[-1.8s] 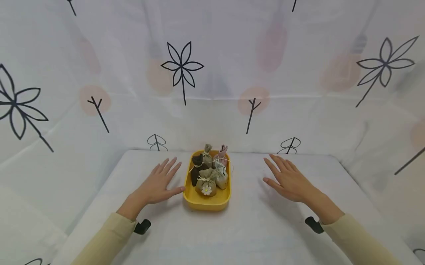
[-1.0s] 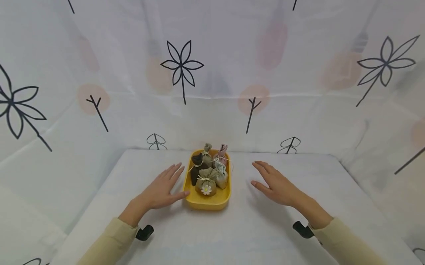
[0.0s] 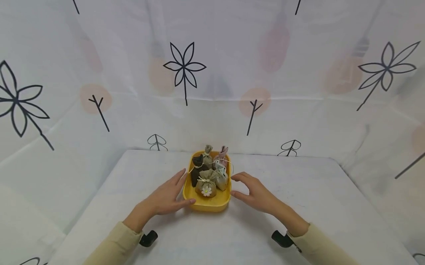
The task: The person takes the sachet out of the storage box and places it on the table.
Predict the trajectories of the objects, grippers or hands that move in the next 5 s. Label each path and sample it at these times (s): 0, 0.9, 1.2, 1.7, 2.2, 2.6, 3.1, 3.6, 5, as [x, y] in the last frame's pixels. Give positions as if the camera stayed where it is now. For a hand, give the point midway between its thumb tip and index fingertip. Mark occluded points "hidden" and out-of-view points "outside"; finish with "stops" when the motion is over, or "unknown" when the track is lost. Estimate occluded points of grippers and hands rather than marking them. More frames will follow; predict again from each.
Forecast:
tan sachet with white flower: [207, 185] [207, 185] [205, 183] [205, 184] [205, 184] [206, 182] [210, 180] [217, 179] [253, 175]
right hand: [236, 186] [217, 186] [213, 184] [212, 183] [214, 183] [214, 181] [219, 180] [227, 178] [264, 173]

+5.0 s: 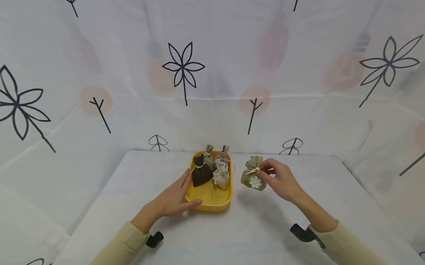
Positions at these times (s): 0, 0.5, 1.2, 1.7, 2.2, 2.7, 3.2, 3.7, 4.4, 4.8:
tan sachet with white flower: [254, 174] [263, 171] [274, 164] [279, 162] [282, 161] [284, 162] [286, 163] stops
right hand: [264, 172] [275, 168] [286, 160] [290, 158] [294, 157] [296, 158] [299, 160] [300, 161] [302, 164] [296, 165]

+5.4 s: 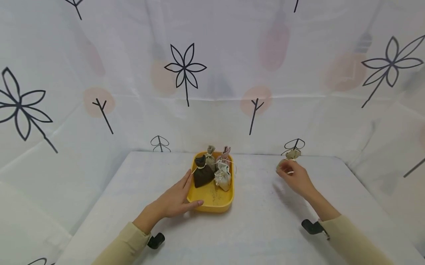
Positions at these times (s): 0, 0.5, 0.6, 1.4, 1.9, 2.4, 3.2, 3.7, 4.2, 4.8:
white patterned sachet: [222, 178] [222, 178] [222, 178] [222, 178] [222, 178] [222, 178] [222, 178] [223, 175] [224, 173] [230, 167]
right hand: [285, 169] [277, 171] [276, 171] [258, 173] [247, 172] [237, 173] [228, 171] [230, 172] [232, 171] [239, 163]

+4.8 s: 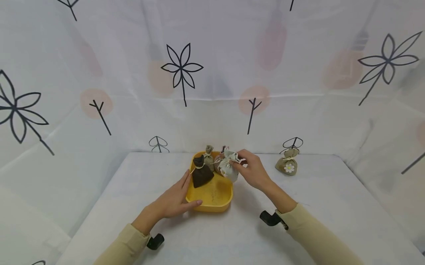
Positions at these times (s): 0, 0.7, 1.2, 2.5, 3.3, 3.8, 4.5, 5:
white patterned sachet: [228, 166] [244, 165] [253, 163] [268, 165] stops
right hand: [237, 162] [252, 161] [262, 158] [278, 158] [283, 161] [285, 165] [271, 173] [262, 172]

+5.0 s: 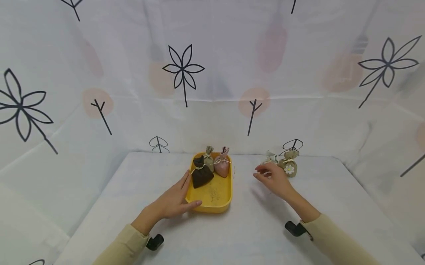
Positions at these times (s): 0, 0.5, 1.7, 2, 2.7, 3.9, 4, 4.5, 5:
dark brown sachet: [201, 173] [201, 173] [201, 173] [201, 173] [201, 173] [201, 173] [201, 172] [208, 167] [216, 165]
right hand: [262, 173] [250, 171] [224, 168] [218, 168] [209, 167] [209, 169] [209, 168] [216, 163] [224, 162]

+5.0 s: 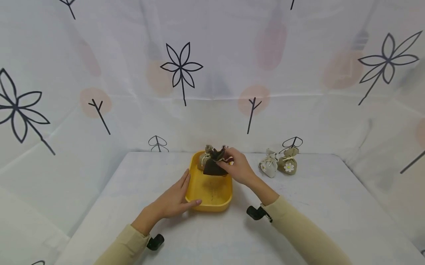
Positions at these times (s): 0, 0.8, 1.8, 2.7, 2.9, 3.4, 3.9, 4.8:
dark brown sachet: [215, 164] [233, 161] [247, 161] [250, 167] [250, 169] [250, 170] [252, 166] [252, 166]
right hand: [223, 161] [242, 158] [258, 156] [260, 164] [261, 166] [263, 165] [262, 157] [232, 159]

